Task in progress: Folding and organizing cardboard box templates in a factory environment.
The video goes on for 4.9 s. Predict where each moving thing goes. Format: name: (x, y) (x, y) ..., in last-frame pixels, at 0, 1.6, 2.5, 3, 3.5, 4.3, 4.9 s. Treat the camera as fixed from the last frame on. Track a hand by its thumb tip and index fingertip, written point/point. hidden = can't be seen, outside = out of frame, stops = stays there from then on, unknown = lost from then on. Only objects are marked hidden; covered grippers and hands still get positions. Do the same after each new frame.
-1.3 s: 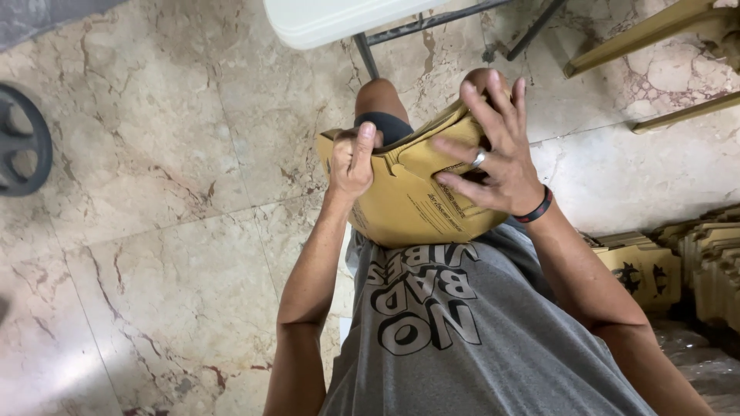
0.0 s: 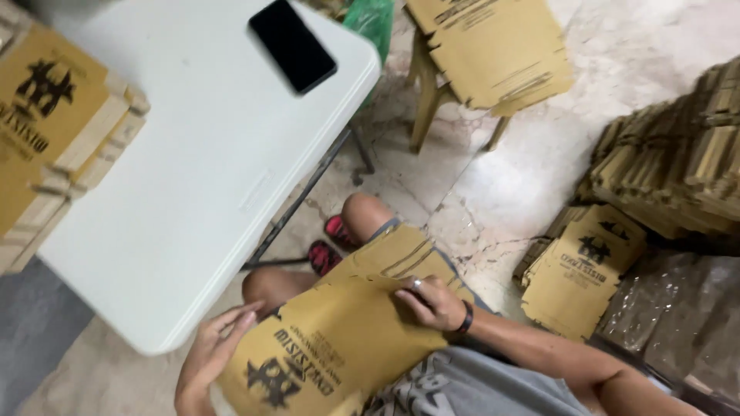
bundle of printed brown cardboard box templates: (341, 329) hidden (323, 353) (352, 312) (150, 262) (113, 300) outside
right hand: (400, 293)/(400, 295) (498, 106)/(505, 112) (403, 332)/(393, 305) (407, 290)/(403, 276) (284, 192)/(270, 178) (222, 204)/(199, 185) outside

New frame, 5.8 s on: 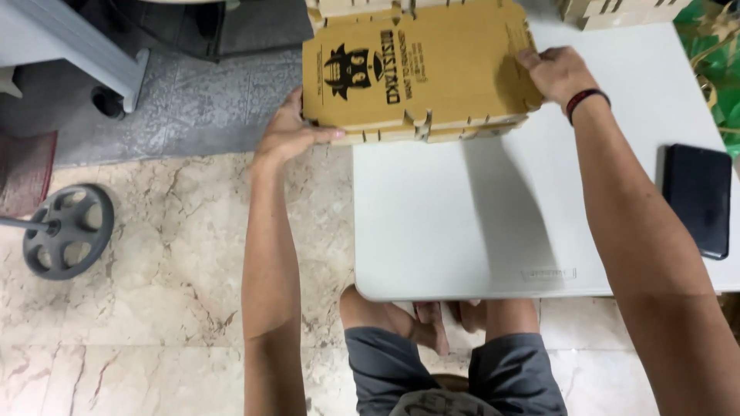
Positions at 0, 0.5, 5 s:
left hand: (342, 139)/(313, 84) (342, 138)/(316, 93) (390, 271)/(384, 253)
right hand: (528, 52)/(534, 64) (519, 54)/(528, 72) outside

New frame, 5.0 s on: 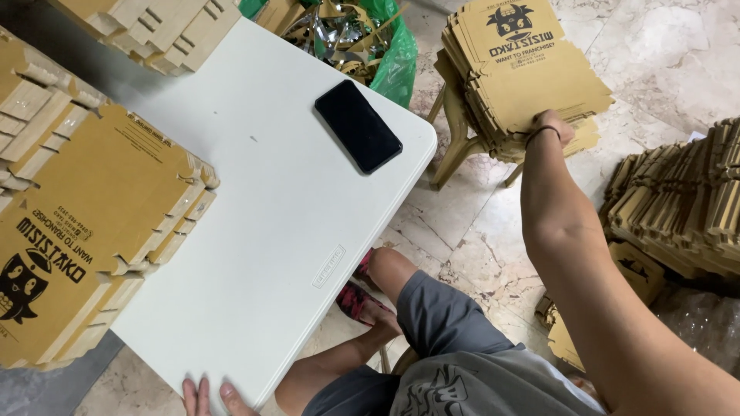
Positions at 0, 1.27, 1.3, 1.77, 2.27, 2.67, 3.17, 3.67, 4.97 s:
bundle of printed brown cardboard box templates: (532, 64) (543, 79) (542, 75) outside (404, 12) (369, 349) (207, 339) (193, 369) (197, 392)
left hand: (223, 387)/(207, 380) (212, 385)/(195, 381) (212, 384)/(195, 382) outside/(184, 413) (221, 397)/(270, 333) outside outside outside outside
right hand: (546, 119)/(543, 120) (576, 124)/(567, 116) (575, 122)/(566, 115) outside (598, 141)/(549, 91) (467, 290)/(455, 280) (332, 255)/(313, 239) (279, 286)/(255, 245) (266, 261)/(265, 252)

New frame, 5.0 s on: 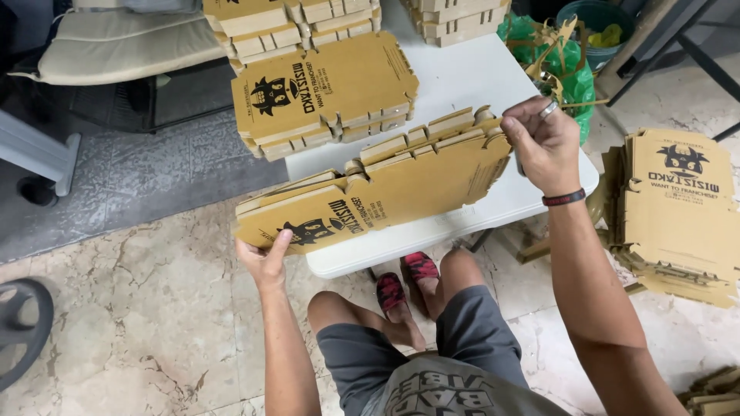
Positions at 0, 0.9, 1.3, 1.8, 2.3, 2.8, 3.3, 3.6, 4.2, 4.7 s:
bundle of printed brown cardboard box templates: (376, 185) (371, 183) (359, 174) (369, 184) (375, 181) (383, 193) (381, 193) (377, 188) (364, 263) (390, 338)
left hand: (287, 236)/(255, 220) (286, 239)/(256, 220) (282, 235)/(258, 226) (284, 238)/(255, 226) (291, 229)/(248, 211) (281, 245)/(260, 228) (263, 240)/(216, 203) (263, 236)/(233, 204) (316, 344)/(309, 344) (320, 367)/(324, 357)
right hand: (506, 122)/(509, 117) (495, 129)/(503, 120) (517, 167)/(490, 103) (468, 151)/(475, 97) (481, 156)/(483, 139) (475, 160)/(469, 114) (457, 162)/(457, 153) (450, 167)/(452, 154) (453, 269)/(492, 299) (435, 288)/(456, 281)

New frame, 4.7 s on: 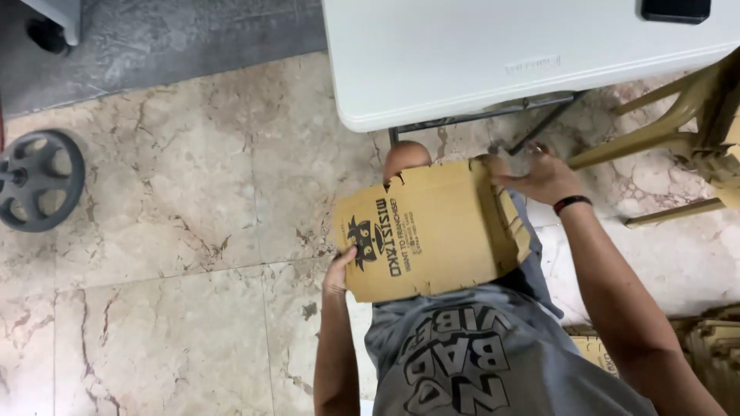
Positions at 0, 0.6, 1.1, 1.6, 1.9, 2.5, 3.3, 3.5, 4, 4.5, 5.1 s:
bundle of printed brown cardboard box templates: (430, 231) (426, 248) (449, 236) (454, 239) (456, 252) (470, 256) (472, 244) stops
left hand: (355, 251)/(357, 244) (352, 257)/(358, 250) (405, 163)/(408, 161) (410, 162)/(408, 199) (383, 185)/(391, 222) (383, 197)/(387, 233) (382, 199)/(386, 232) (385, 198)/(389, 231) stops
right hand: (494, 182)/(516, 180) (441, 180)/(477, 177) (429, 189)/(469, 176) (417, 202)/(451, 194) (483, 195)/(481, 173) (525, 259)/(516, 258) (517, 256)/(500, 225) (515, 254)/(501, 223) (516, 226)/(495, 214) (511, 256)/(495, 223) (503, 262)/(488, 220)

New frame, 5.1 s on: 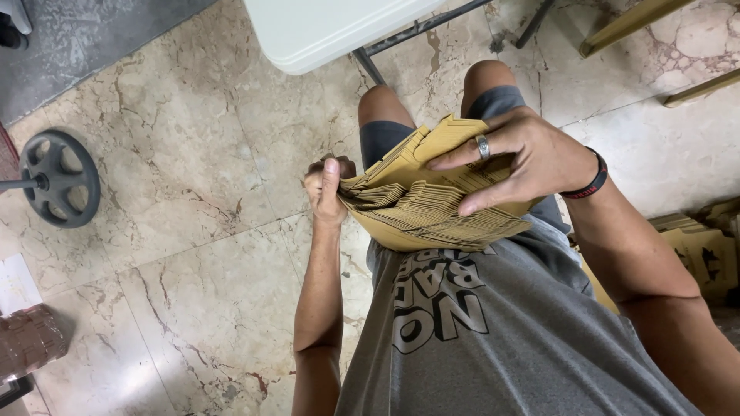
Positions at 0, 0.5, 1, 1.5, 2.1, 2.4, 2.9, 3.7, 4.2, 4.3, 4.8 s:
bundle of printed brown cardboard box templates: (437, 191) (435, 189) (435, 187) (427, 182) (429, 182) (425, 179) (422, 178) (422, 178) (415, 180) stops
left hand: (332, 162)/(355, 189) (332, 161)/(355, 187) (335, 159)/(355, 183) (335, 159)/(354, 181) (334, 159)/(350, 185) (335, 158)/(352, 181) (334, 157)/(337, 190) stops
right hand: (471, 215)/(444, 171) (464, 173)/(440, 156) (463, 213)/(440, 161) (449, 157)/(429, 155) (451, 218)/(429, 159) (447, 171)/(418, 165) (443, 217)/(423, 163) (432, 220)/(415, 171) (422, 168)/(397, 167) (434, 180)/(397, 172) (424, 222)/(402, 171)

